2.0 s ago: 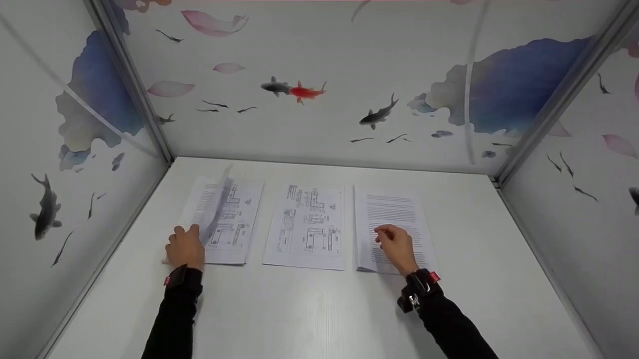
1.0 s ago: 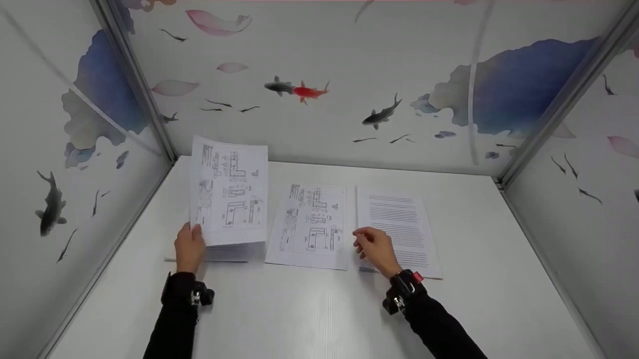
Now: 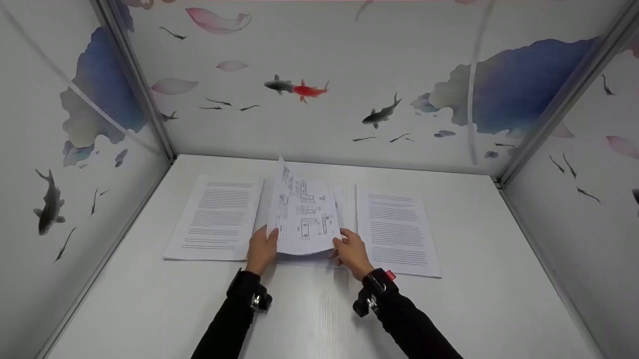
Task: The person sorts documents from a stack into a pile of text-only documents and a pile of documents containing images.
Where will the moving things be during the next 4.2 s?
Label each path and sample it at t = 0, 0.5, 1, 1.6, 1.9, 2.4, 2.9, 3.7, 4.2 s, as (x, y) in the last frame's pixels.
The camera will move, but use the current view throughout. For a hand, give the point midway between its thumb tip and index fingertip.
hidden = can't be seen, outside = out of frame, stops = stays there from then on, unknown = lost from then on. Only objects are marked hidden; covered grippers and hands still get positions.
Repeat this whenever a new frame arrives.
left hand: (280, 227) (285, 227) (284, 238) (282, 237) (282, 237) (282, 240) (276, 245) (256, 240) (218, 237)
right hand: (338, 232) (348, 244) (341, 247) (336, 247) (335, 248) (336, 248) (335, 248) (329, 245) (327, 247)

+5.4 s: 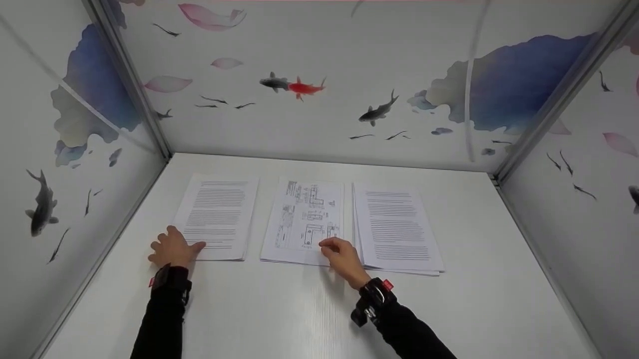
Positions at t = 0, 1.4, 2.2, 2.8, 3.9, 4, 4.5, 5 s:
bunch of text-only pages: (214, 216) (222, 206) (226, 212) (229, 215) (214, 204) (213, 209) (215, 213) (216, 214)
left hand: (196, 240) (194, 220) (203, 237) (197, 233) (181, 228) (180, 232) (185, 237) (183, 237)
right hand: (326, 247) (322, 251) (320, 252) (320, 253) (313, 253) (314, 253) stops

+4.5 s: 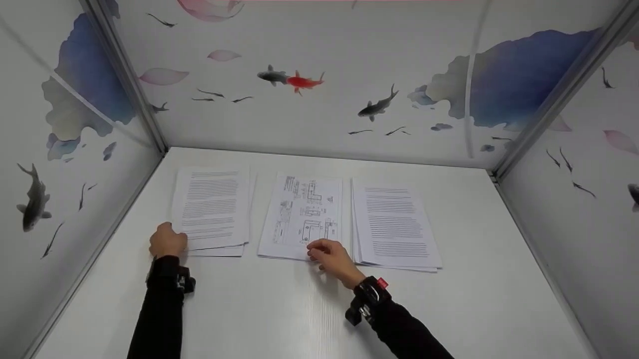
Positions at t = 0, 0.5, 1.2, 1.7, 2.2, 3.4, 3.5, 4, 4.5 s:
bunch of text-only pages: (212, 208) (213, 209) (206, 198) (247, 184) (296, 193) (316, 197) (314, 200) (327, 202) (349, 202)
left hand: (181, 233) (179, 232) (172, 220) (215, 218) (259, 219) (291, 218) (294, 219) (307, 217) (321, 234)
right hand: (315, 250) (316, 252) (314, 251) (309, 237) (327, 215) (352, 222) (353, 223) (358, 228) (379, 227)

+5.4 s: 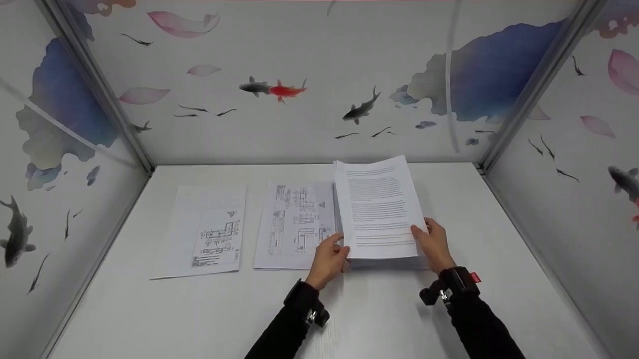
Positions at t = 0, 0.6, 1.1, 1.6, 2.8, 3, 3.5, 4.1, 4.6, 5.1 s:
bunch of text-only pages: (379, 209) (388, 222) stops
left hand: (351, 242) (365, 248) (361, 251) (363, 250) (358, 244) (349, 243) (311, 236) (228, 233) (188, 250) (185, 253)
right hand: (418, 222) (430, 227) (427, 231) (422, 231) (399, 235) (385, 235) (363, 237) (358, 236) (350, 239) (343, 241)

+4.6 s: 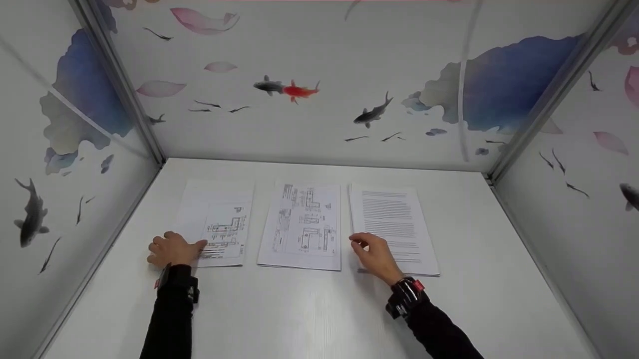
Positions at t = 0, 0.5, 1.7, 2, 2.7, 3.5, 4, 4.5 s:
left hand: (194, 242) (191, 245) (192, 242) (204, 238) (243, 243) (233, 232) (219, 220) (235, 236)
right hand: (355, 241) (348, 242) (346, 246) (343, 246) (332, 254) (331, 254) (327, 256) (323, 256)

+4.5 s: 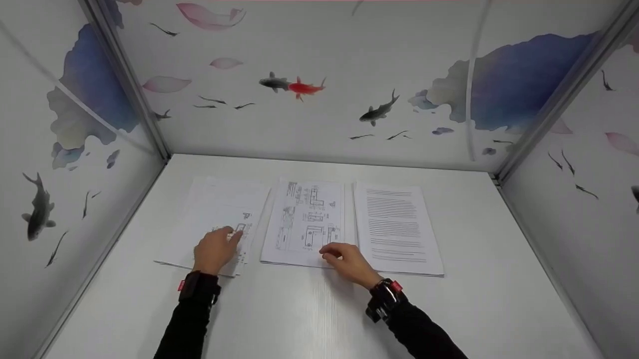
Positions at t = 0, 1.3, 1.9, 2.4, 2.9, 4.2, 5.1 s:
technical drawing sheets with corner diagram: (220, 220) (223, 224) (230, 223) (248, 196) (291, 198) (307, 223) (307, 223)
left hand: (239, 233) (210, 231) (212, 229) (236, 207) (277, 209) (272, 231) (277, 245)
right hand: (327, 255) (330, 257) (327, 257) (317, 250) (321, 231) (336, 254) (340, 254)

